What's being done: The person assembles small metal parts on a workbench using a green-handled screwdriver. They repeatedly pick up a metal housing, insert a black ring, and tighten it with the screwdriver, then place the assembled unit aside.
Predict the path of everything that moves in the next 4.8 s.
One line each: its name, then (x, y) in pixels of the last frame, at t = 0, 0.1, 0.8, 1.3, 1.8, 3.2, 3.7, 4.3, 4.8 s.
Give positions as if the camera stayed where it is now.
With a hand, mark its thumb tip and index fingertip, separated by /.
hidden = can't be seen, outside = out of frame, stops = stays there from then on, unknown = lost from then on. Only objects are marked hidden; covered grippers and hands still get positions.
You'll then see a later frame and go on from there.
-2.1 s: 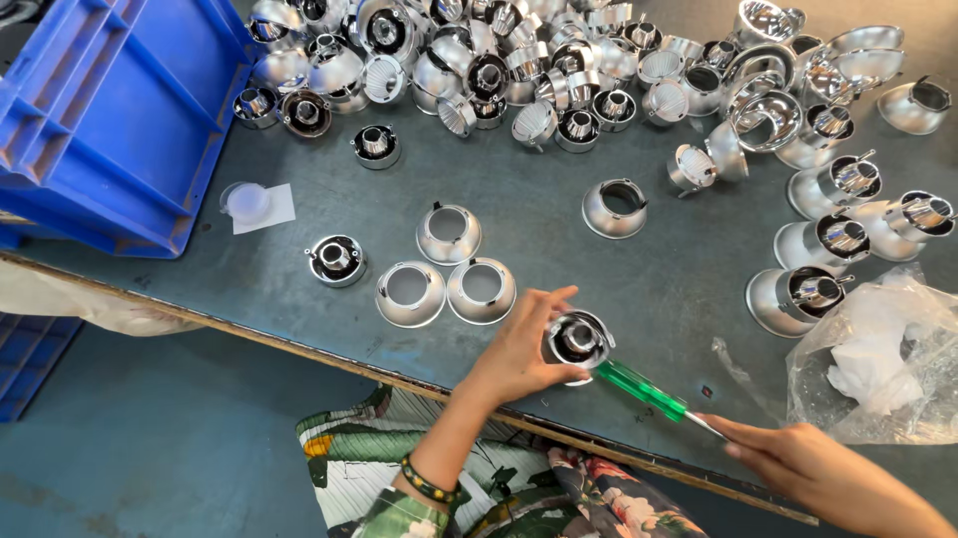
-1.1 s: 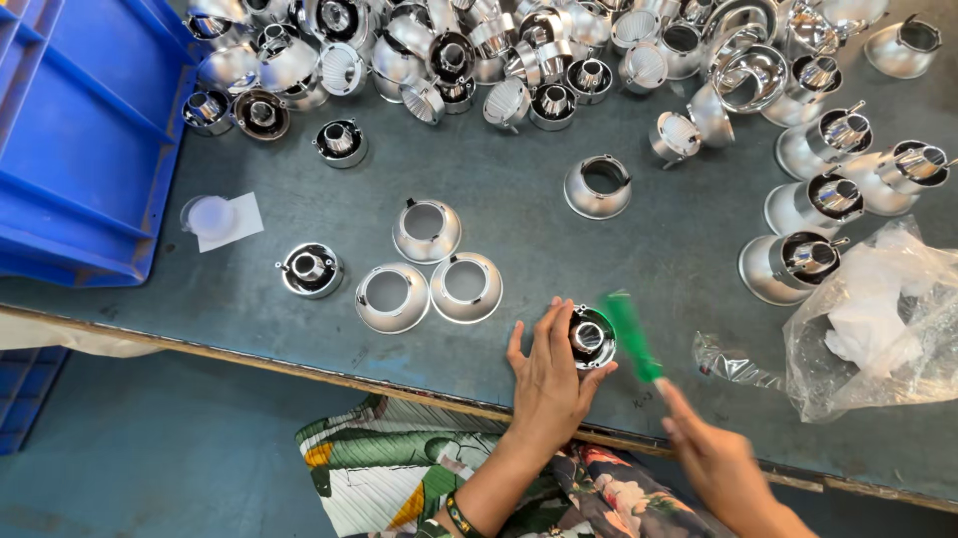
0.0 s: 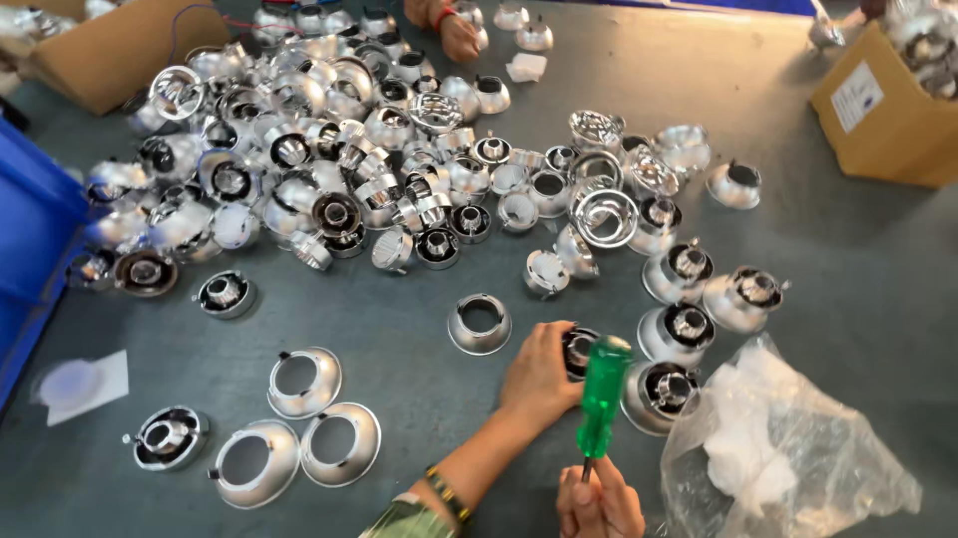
green-handled screwdriver: (599, 418) (612, 409) (533, 362) (509, 342) (488, 363) (435, 396) (444, 399) (437, 401) (445, 400)
silver housing with black and chrome insert: (581, 353) (605, 339) stops
silver cone-shaped housing: (340, 442) (340, 442) (350, 437) (439, 462) (431, 464) (426, 461) (428, 465) (431, 467) (436, 468)
black and chrome ring insert: (168, 438) (168, 438) (168, 438) (168, 438) (187, 425) (375, 474) (376, 482) (376, 482) (367, 490)
left hand: (602, 382)/(569, 326) (623, 372)/(592, 312) (356, 467)/(327, 394) (463, 476)/(414, 413) (230, 411)/(145, 406) (381, 494)/(347, 451) (380, 505)/(349, 461) (377, 505)/(352, 459) (361, 520)/(344, 466)
right hand: (586, 492)/(595, 440) (594, 481)/(602, 431) (537, 436)/(538, 386) (515, 419)/(516, 373) (485, 445)/(488, 393) (450, 471)/(451, 430) (459, 475)/(461, 450) stops

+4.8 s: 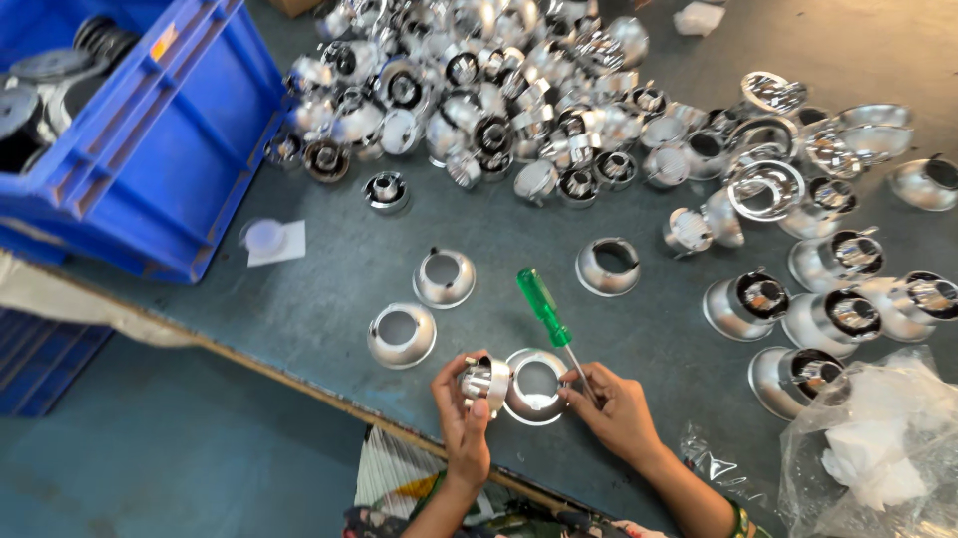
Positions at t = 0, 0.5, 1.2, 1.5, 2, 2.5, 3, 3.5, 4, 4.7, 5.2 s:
green-handled screwdriver: (555, 329) (557, 331) (552, 333) (551, 334) (549, 334) (554, 332) (554, 335) (558, 336) (557, 340) (573, 350) (618, 348)
black and chrome ring insert: (482, 383) (466, 383) (531, 378) (530, 378) (540, 382) (540, 378) (539, 373) (542, 380) (538, 385) (542, 387) (543, 372)
left hand: (479, 403)/(463, 359) (478, 407)/(451, 359) (555, 414)/(519, 343) (556, 416)/(516, 337) (560, 419)/(534, 344) (563, 419)/(536, 344) (563, 420)/(535, 332) (564, 412)/(552, 353) (559, 421)/(548, 357) (563, 416)/(551, 356) (568, 412)/(543, 343)
right hand: (563, 393)/(566, 379) (564, 395)/(568, 380) (556, 412)/(563, 363) (560, 412)/(564, 362) (566, 413)/(567, 362) (565, 411)/(565, 366) (562, 410)/(563, 366) (569, 411)/(567, 368) (568, 418)/(566, 371) (584, 411)/(578, 386) (636, 430)/(630, 393)

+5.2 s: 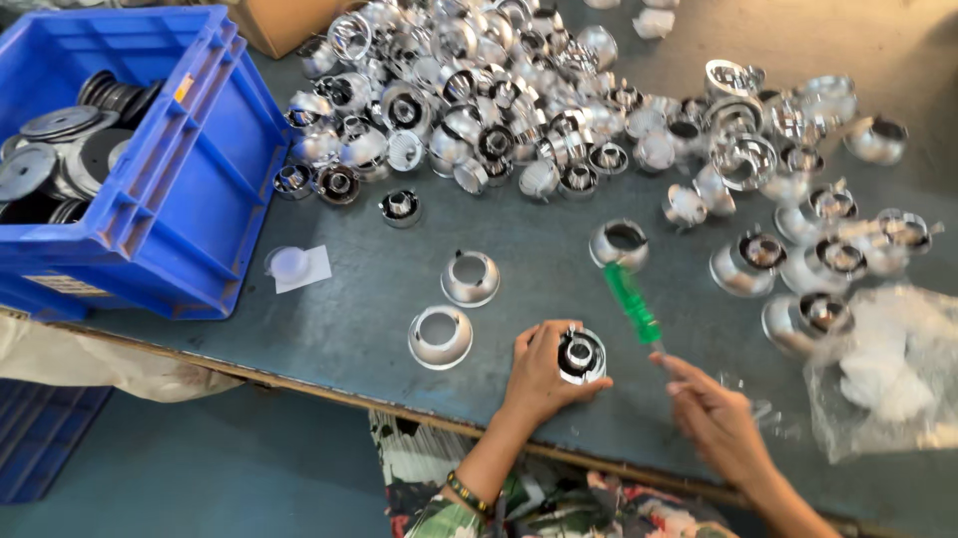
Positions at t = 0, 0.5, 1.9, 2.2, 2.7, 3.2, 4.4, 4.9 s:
green-handled screwdriver: (642, 320) (663, 374) (653, 379) (644, 434) (582, 338) (612, 316) (620, 407) (636, 414)
silver cone-shaped housing: (579, 360) (574, 361) (573, 366) (566, 378) (585, 400) (571, 376) (570, 375) (558, 368)
black and chrome ring insert: (578, 353) (577, 349) (573, 359) (569, 367) (587, 392) (571, 371) (570, 371) (558, 362)
left hand: (607, 386)/(573, 326) (606, 383)/(571, 322) (590, 396)/(565, 324) (581, 402)/(553, 331) (606, 429)/(561, 355) (608, 403)/(560, 344) (610, 407)/(558, 343) (586, 404)/(538, 328)
right hand: (674, 391)/(660, 359) (676, 452)/(679, 407) (690, 446)/(683, 408) (696, 484)/(676, 449) (613, 395)/(603, 364) (639, 388)/(632, 342) (657, 478)/(647, 426) (693, 472)/(666, 421)

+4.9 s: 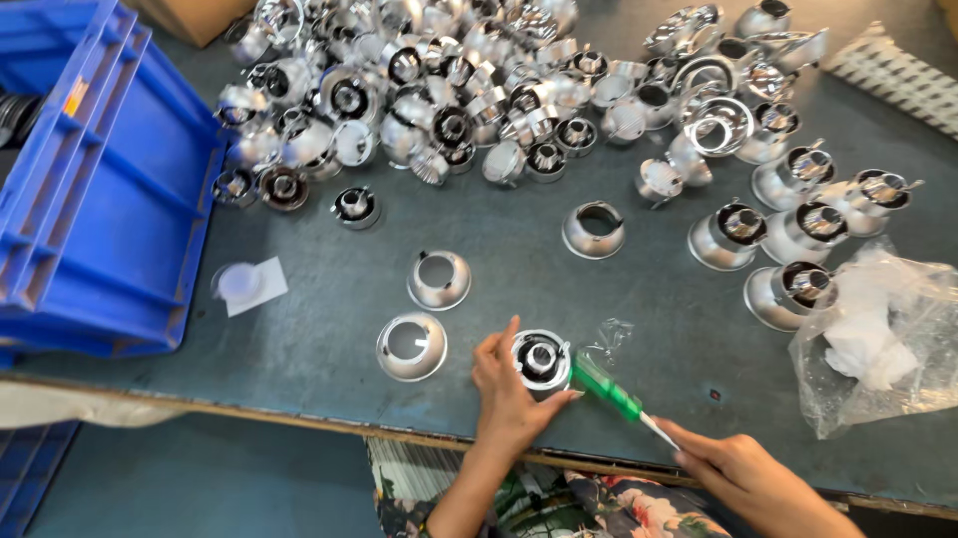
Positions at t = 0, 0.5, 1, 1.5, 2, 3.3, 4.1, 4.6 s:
green-handled screwdriver: (623, 402) (655, 365) (641, 396) (708, 436) (647, 431) (746, 353) (765, 333) (760, 321)
silver cone-shaped housing: (539, 365) (557, 377) (556, 377) (542, 375) (542, 374) (684, 307) (720, 257) (720, 257)
black and chrome ring insert: (539, 359) (558, 369) (557, 369) (544, 365) (543, 364) (696, 300) (737, 243) (737, 243)
left hand: (571, 398)/(515, 326) (589, 402)/(541, 339) (589, 401)/(540, 339) (569, 405)/(532, 331) (569, 406)/(530, 331) (688, 345)/(686, 277) (677, 309)/(661, 240) (417, 362)/(381, 333)
right hand: (683, 457)/(652, 407) (671, 447)/(666, 397) (660, 463)/(663, 421) (716, 493)/(708, 451) (695, 493)/(681, 448) (736, 416)/(738, 380) (744, 389)/(757, 355) (741, 379)/(752, 351)

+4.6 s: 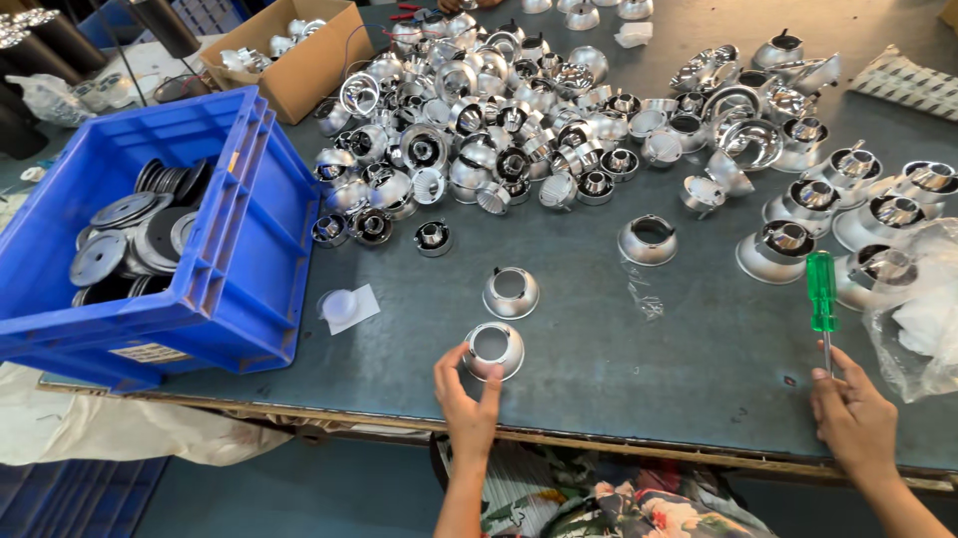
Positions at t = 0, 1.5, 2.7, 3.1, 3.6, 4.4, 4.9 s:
green-handled screwdriver: (823, 314) (695, 258) (685, 275) (683, 268) (685, 267) (660, 305) (615, 296)
silver cone-shaped housing: (493, 350) (622, 356) stops
black and chrome ring insert: hidden hidden hidden hidden (504, 239) (576, 318) (637, 413)
left hand: (498, 365)/(463, 342) (539, 203)/(498, 165) (556, 153)/(540, 119) (550, 211)/(536, 174) (495, 247)/(477, 227) (605, 342)/(572, 293) (666, 435)/(632, 384)
right hand: (814, 372)/(820, 345) (704, 310)/(693, 286) (659, 300)/(657, 274) (686, 312)/(683, 289) (694, 318)/(686, 297) (667, 377)/(662, 341) (645, 345)/(632, 333)

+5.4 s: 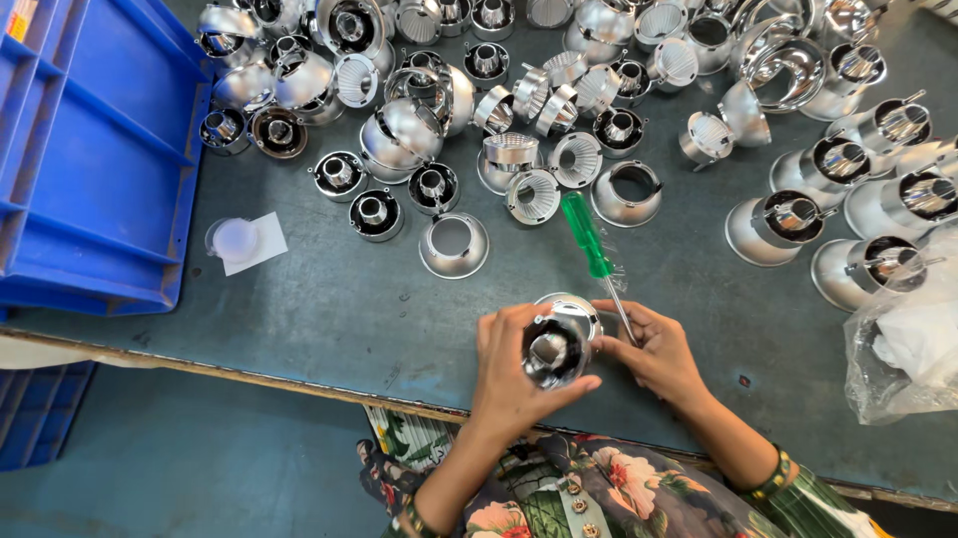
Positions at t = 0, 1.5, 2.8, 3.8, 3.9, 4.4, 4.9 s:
green-handled screwdriver: (597, 260) (588, 283) (638, 319) (670, 373) (657, 395) (610, 321) (644, 349)
silver cone-shaped housing: (572, 323) (566, 336) (568, 331) (560, 333) stops
black and chrome ring insert: (552, 351) (565, 328) (572, 329) (569, 325) stops
left hand: (591, 382)/(543, 308) (605, 368)/(563, 296) (608, 359)/(565, 286) (558, 372)/(553, 283) (550, 366)/(547, 281) (587, 354)/(533, 289) (592, 357)/(539, 299)
right hand: (597, 343)/(594, 305) (593, 361)/(595, 320) (681, 397)/(672, 344) (737, 435)/(709, 387) (735, 449)/(699, 404) (663, 380)/(639, 326) (683, 421)/(681, 378)

